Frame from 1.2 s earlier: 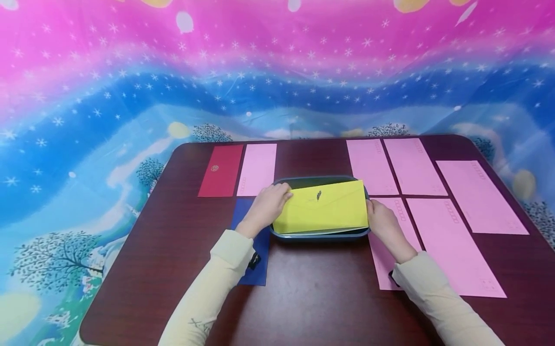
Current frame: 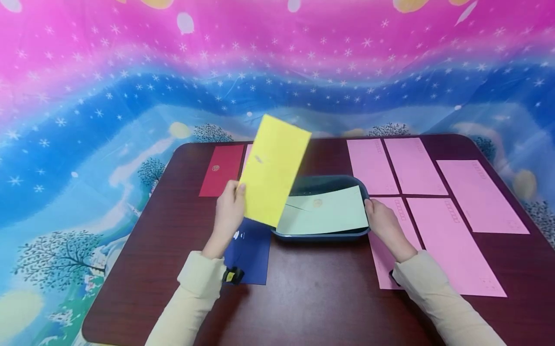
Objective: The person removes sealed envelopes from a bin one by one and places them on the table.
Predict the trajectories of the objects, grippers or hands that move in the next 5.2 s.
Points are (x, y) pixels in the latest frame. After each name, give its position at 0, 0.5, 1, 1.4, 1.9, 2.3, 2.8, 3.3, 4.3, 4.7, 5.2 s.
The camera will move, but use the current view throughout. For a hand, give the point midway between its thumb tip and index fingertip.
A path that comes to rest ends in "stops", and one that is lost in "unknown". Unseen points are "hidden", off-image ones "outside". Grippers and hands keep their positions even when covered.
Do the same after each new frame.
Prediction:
yellow envelope: (273, 170) (216, 206) (196, 236) (199, 239) stops
left hand: (246, 188) (192, 223) (173, 250) (182, 256) (186, 255) (187, 256) (187, 256) (186, 255) (283, 196) (300, 203) (297, 205)

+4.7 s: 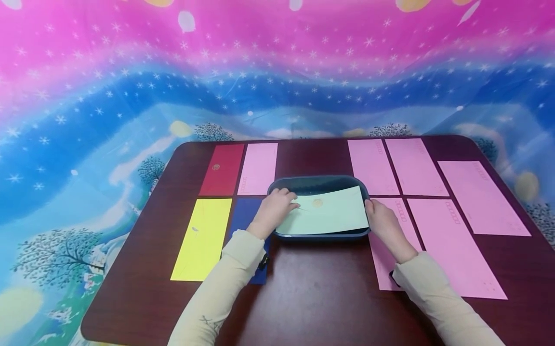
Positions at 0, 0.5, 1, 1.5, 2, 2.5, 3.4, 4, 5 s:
light green envelope: (321, 212) (321, 212) (321, 213) (320, 213) (321, 208) (319, 204) (316, 193) (274, 173) (186, 184)
left hand: (300, 203) (297, 205) (296, 201) (297, 203) (294, 196) (290, 194) (281, 192) (243, 188) (164, 205)

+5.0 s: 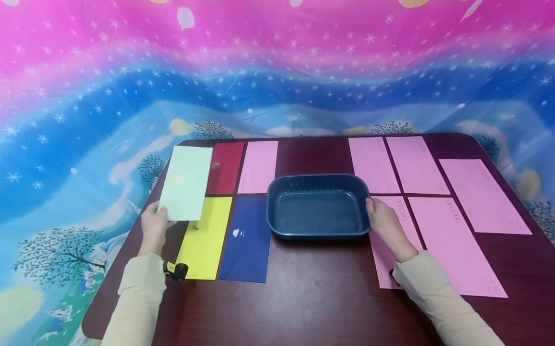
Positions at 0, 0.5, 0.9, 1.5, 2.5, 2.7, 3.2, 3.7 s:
light green envelope: (186, 183) (169, 197) (168, 202) (172, 202) stops
left hand: (164, 204) (147, 218) (144, 217) (160, 223) (161, 223) (162, 222) (165, 221) unknown

